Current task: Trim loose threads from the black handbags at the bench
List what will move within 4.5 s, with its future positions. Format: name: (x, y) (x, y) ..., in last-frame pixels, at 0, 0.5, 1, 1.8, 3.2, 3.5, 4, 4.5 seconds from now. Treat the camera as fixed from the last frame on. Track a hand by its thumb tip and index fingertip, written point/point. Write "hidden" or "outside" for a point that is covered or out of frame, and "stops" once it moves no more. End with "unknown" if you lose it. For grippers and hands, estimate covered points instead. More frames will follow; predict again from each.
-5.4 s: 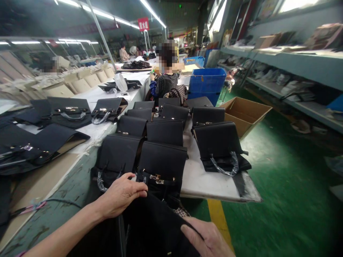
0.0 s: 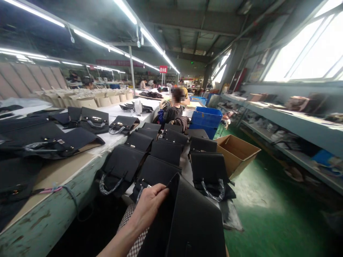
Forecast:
black handbag: (185, 225) (198, 215) (123, 219) (128, 225) (120, 213) (118, 214) (120, 218) (122, 216)
left hand: (169, 188)/(171, 197) (190, 191)/(191, 187) (142, 188)/(139, 192) (121, 207)/(125, 209) (129, 200)/(128, 200) (128, 199)/(128, 200) (130, 202)/(127, 203) (129, 203)/(127, 203)

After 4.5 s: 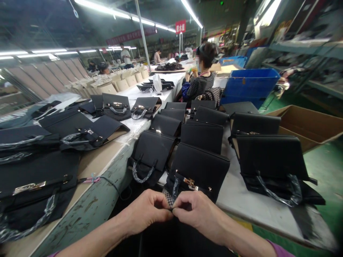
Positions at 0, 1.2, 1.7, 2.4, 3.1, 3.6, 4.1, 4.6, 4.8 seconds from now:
left hand: (172, 219)/(168, 217) (163, 209)/(167, 212) (164, 215)/(169, 215) (166, 212)/(170, 216) (170, 210)/(167, 210) (169, 209)/(167, 208) (164, 213)/(166, 207) (164, 208)/(164, 209) (166, 210)/(167, 209)
right hand: (178, 211)/(176, 217) (179, 209)/(177, 217) (178, 209)/(175, 216) (178, 213)/(173, 212) (180, 213)/(173, 206) (177, 215)/(172, 210) (179, 210)/(173, 205) (177, 211)/(171, 205) (177, 211)/(176, 215)

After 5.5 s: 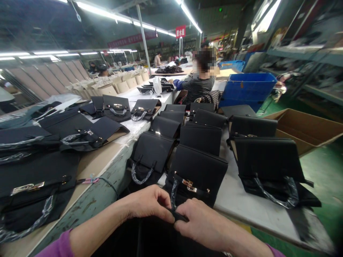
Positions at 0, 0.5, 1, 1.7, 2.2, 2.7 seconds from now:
black handbag: (158, 240) (162, 243) (161, 241) (169, 248) (169, 249) (160, 251)
left hand: (174, 223)/(170, 216) (173, 225)/(170, 216) (168, 215)/(168, 217) (175, 221)/(180, 219) (175, 224)/(175, 224) (174, 227)/(177, 225)
right hand: (181, 224)/(188, 229) (174, 220)/(187, 229) (178, 219)/(190, 224) (194, 231)/(206, 248) (200, 243)/(210, 250) (195, 245)/(202, 255)

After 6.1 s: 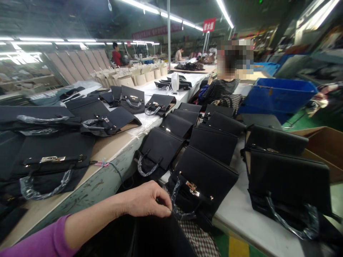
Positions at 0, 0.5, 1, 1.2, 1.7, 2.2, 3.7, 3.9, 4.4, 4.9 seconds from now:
black handbag: (155, 239) (164, 234) (174, 238) (174, 237) (171, 233) (172, 233) (174, 236) (169, 235) (169, 237) (174, 235)
left hand: (171, 215)/(171, 217) (171, 213)/(177, 207) (174, 207)/(174, 207) (173, 207)/(174, 207) (171, 204)/(173, 208) (172, 206)/(175, 206) (171, 208)/(176, 207) (169, 211)/(173, 210) (174, 216)/(176, 210) (172, 206)/(173, 209)

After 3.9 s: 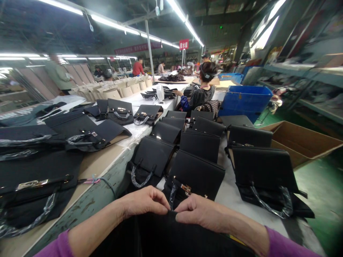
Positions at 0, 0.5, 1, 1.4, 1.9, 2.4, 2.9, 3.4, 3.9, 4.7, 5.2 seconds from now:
black handbag: (169, 238) (170, 240) (174, 237) (176, 236) (177, 238) (177, 239) (177, 240) (175, 239) (175, 237) (174, 238) (174, 241)
left hand: (167, 214)/(171, 213) (172, 218)/(174, 212) (169, 210)/(171, 213) (168, 214)/(171, 216) (171, 212)/(175, 213) (166, 218)/(171, 222) (172, 220)/(172, 219) (173, 213)/(171, 213) (173, 214)/(170, 210) (168, 215)/(172, 214) (168, 216)/(175, 216)
right hand: (180, 221)/(193, 223) (185, 223)/(195, 230) (184, 219)/(195, 227) (184, 216)/(195, 223) (185, 218)/(194, 226) (187, 224)/(178, 224) (188, 225)/(180, 224) (187, 228)/(176, 222) (181, 219)/(182, 223) (180, 219)/(181, 221) (180, 222)/(182, 223)

